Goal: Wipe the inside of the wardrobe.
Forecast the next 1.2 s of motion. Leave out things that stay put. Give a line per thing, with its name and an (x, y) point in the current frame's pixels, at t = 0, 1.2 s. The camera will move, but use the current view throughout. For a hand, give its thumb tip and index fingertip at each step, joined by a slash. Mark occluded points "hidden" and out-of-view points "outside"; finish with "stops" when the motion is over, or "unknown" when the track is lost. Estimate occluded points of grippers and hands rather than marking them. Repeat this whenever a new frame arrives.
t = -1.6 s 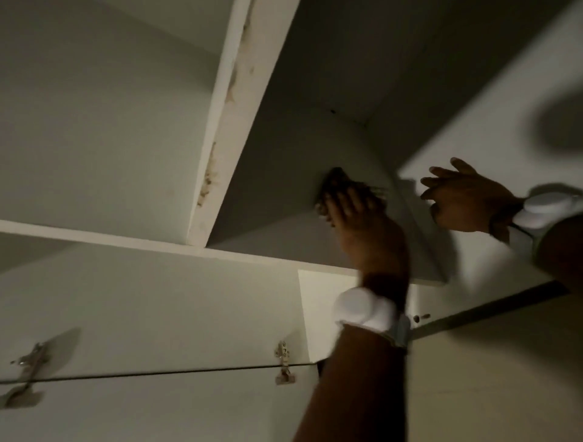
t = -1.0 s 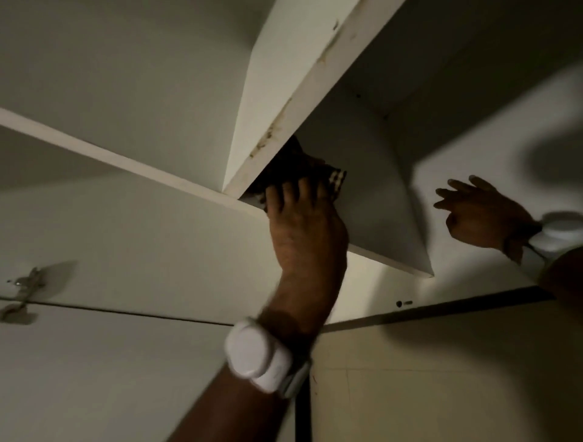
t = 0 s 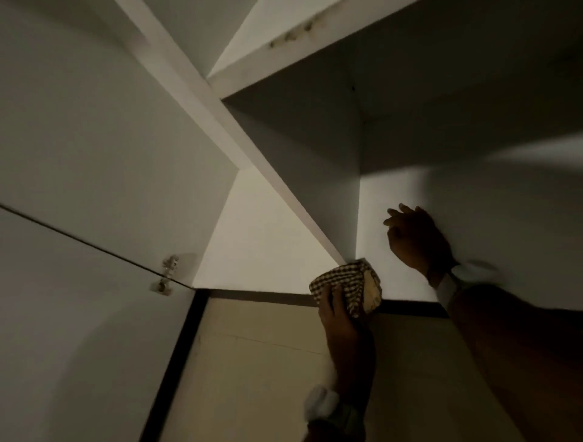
checkered cleaning cloth: (347, 286) (259, 124)
left hand: (346, 313)/(335, 284) (232, 127)/(251, 115)
right hand: (393, 228)/(385, 226) (405, 291)/(416, 253)

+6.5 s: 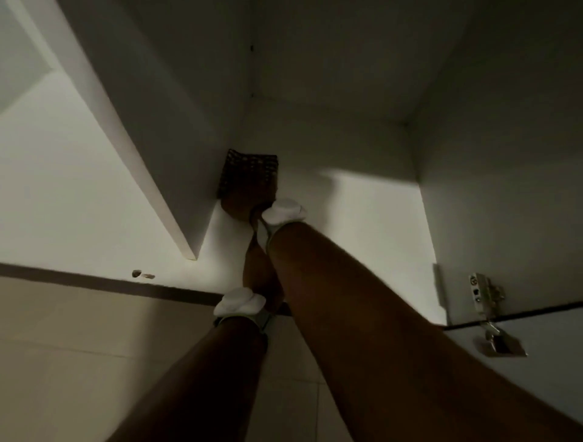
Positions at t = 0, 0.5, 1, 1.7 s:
checkered cleaning cloth: hidden (403, 204) (251, 206) (232, 234)

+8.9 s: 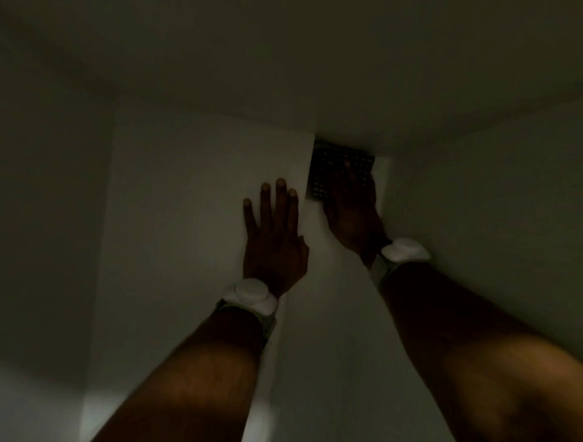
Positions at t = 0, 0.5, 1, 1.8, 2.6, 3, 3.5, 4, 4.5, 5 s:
checkered cleaning cloth: (340, 170) (344, 195) (349, 220) (311, 296) (306, 336) (314, 366) (323, 403) (283, 439) outside outside

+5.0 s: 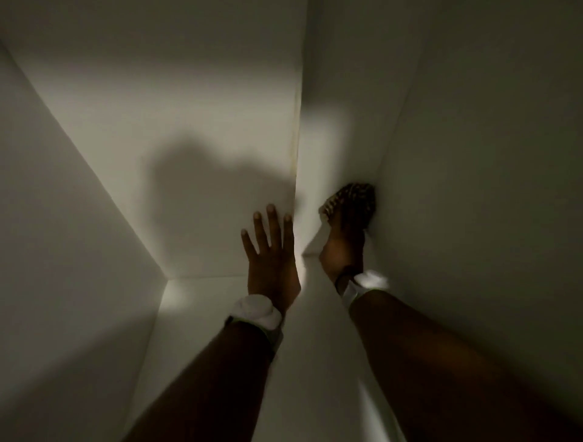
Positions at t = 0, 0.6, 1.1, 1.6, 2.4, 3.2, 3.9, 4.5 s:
checkered cleaning cloth: (349, 206) (316, 223) (315, 247) (306, 257) (297, 254) (296, 124) outside outside
left hand: (292, 261)/(283, 217) (310, 342)/(282, 292) (311, 343)/(282, 291) (312, 341)/(283, 290) (261, 276)/(267, 246) (240, 105)/(267, 34) outside unknown
right hand: (330, 238)/(341, 205) (298, 265)/(296, 229) (308, 278)/(307, 256) (299, 277)/(300, 263) (277, 274)/(283, 261) (323, 118)/(289, 116) outside unknown

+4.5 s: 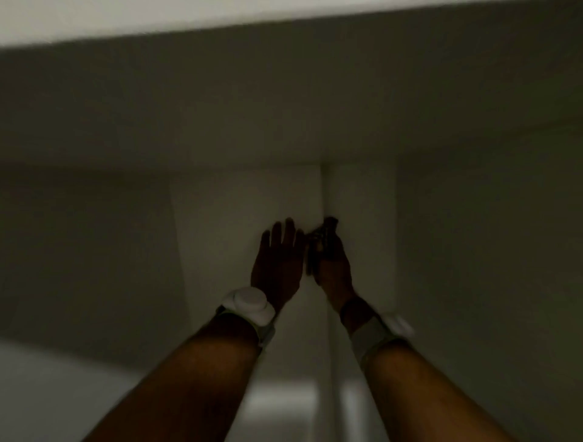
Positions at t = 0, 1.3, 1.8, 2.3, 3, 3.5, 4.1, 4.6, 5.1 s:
checkered cleaning cloth: (321, 242) hidden hidden (232, 240) (222, 270) (240, 300) (306, 318) (264, 345) (224, 376)

